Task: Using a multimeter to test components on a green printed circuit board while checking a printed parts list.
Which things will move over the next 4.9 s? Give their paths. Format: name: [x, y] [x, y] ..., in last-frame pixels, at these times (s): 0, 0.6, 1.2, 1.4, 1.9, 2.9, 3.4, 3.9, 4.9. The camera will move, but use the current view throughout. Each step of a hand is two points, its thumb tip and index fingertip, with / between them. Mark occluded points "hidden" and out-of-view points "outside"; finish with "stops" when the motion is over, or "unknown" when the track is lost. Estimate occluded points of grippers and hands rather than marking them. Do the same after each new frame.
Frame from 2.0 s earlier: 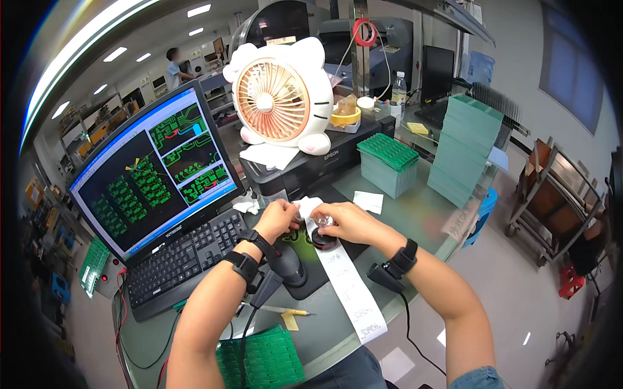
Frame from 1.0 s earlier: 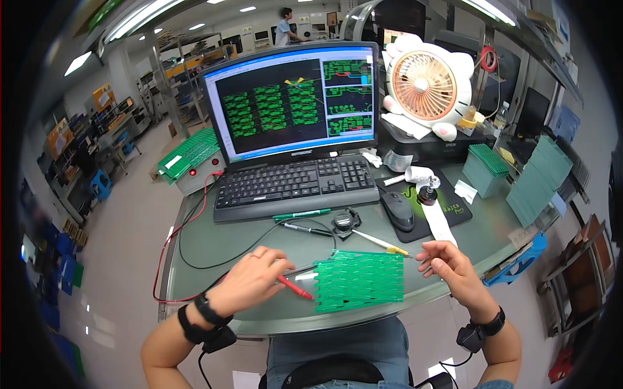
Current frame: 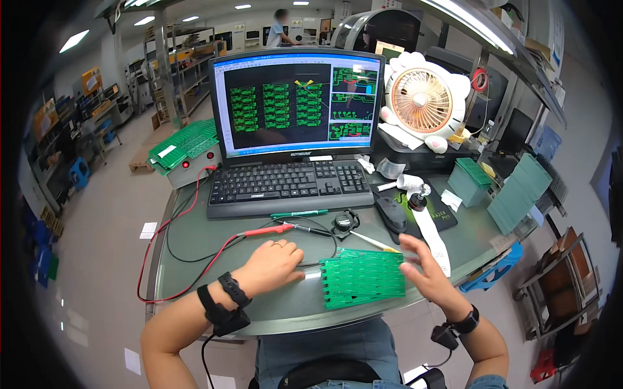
stack of green circuit boards: [363, 278] [360, 279] [311, 308] [289, 327] [304, 302] [309, 280] [308, 277] [311, 286] [311, 290]
gray test probe: [267, 244] [250, 231] [244, 226] [244, 226] [244, 226] [244, 226] [244, 226] [244, 226] [250, 229]
left hand: [299, 273]/[293, 259] [249, 246]/[245, 235] [254, 338]/[285, 342] [243, 335]/[268, 333] [280, 319]/[277, 287] [302, 312]/[267, 263] [295, 305]/[263, 261] [293, 279]/[267, 276] [252, 232]/[250, 223]
right hand: [404, 263]/[400, 243] [391, 259]/[389, 243] [335, 298]/[345, 284] [305, 321]/[312, 299] [320, 303]/[322, 252] [321, 311]/[347, 249] [326, 299]/[339, 249] [353, 260]/[355, 243] [397, 298]/[389, 282]

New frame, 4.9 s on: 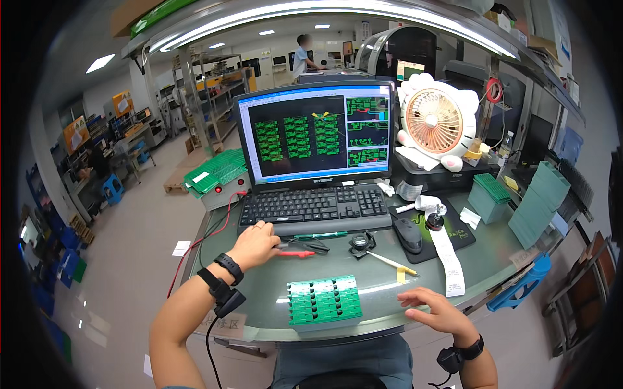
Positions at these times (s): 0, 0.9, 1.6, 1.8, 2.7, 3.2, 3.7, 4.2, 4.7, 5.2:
stack of green circuit boards: [324, 301] [324, 301] [324, 301] [324, 301] [324, 301] [324, 301] [324, 301] [324, 301] [329, 303] [318, 290]
red test probe: [295, 254] [295, 254] [295, 254] [295, 254] [290, 254] [120, 252] [186, 283] [224, 289] [264, 311] [258, 297]
gray test probe: [277, 247] [258, 235] [250, 242] [251, 242] [331, 222] [358, 213] [290, 272] [222, 272] [264, 292] [253, 277]
black pen: [311, 245] [280, 228] [278, 223] [293, 237] [324, 257] stops
left hand: [279, 250]/[277, 242] [256, 224]/[269, 221] [248, 232]/[258, 229] [249, 230]/[259, 227] [278, 254]/[277, 247] [112, 243]/[118, 239] [189, 270]/[207, 261] [227, 282]/[235, 283] [277, 314]/[279, 306] [266, 291]/[267, 285]
right hand: [407, 314]/[402, 299] [315, 244]/[315, 237] [291, 240]/[284, 235] [311, 242]/[304, 240] [325, 195]/[319, 193] [353, 186]/[344, 184] [282, 245]/[271, 240] [348, 272]/[340, 261] [365, 330]/[366, 313] [364, 313]/[363, 298]

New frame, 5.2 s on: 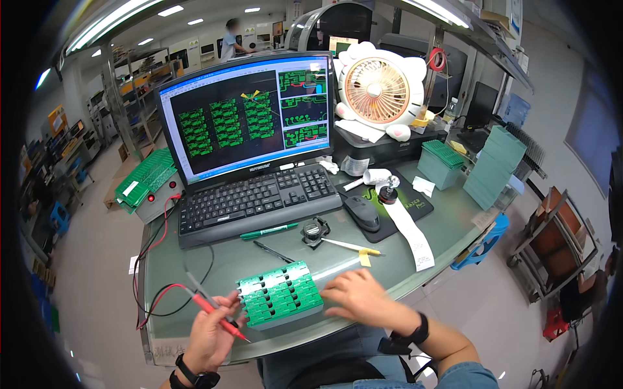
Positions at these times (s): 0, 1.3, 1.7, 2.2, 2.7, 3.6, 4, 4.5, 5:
red test probe: [218, 317] [237, 274] [237, 275] [233, 274] [237, 275] [229, 284] [230, 279] [230, 279] [242, 282]
gray test probe: [206, 295] [235, 259] [235, 260] [230, 256] [235, 257] [224, 261] [225, 257] [226, 255] [236, 260]
white and yellow craft knife: [351, 247] [351, 242] [342, 243] [340, 243] [355, 243] [323, 186] [319, 190] [312, 197] [331, 196]
left hand: [225, 308]/[223, 300] [263, 275]/[269, 269] [263, 274]/[269, 269] [256, 271]/[258, 270] [258, 267]/[259, 272] [260, 282]/[261, 284] [257, 277]/[255, 281] [256, 277]/[255, 281] [269, 278]/[271, 284]
right hand: [335, 306]/[329, 291] [367, 257]/[371, 253] [348, 262]/[352, 258] [340, 266]/[344, 250] [374, 248]/[372, 244] [314, 188]/[318, 178] [314, 191]/[318, 179] [303, 188]/[310, 176] [320, 181]/[319, 181]

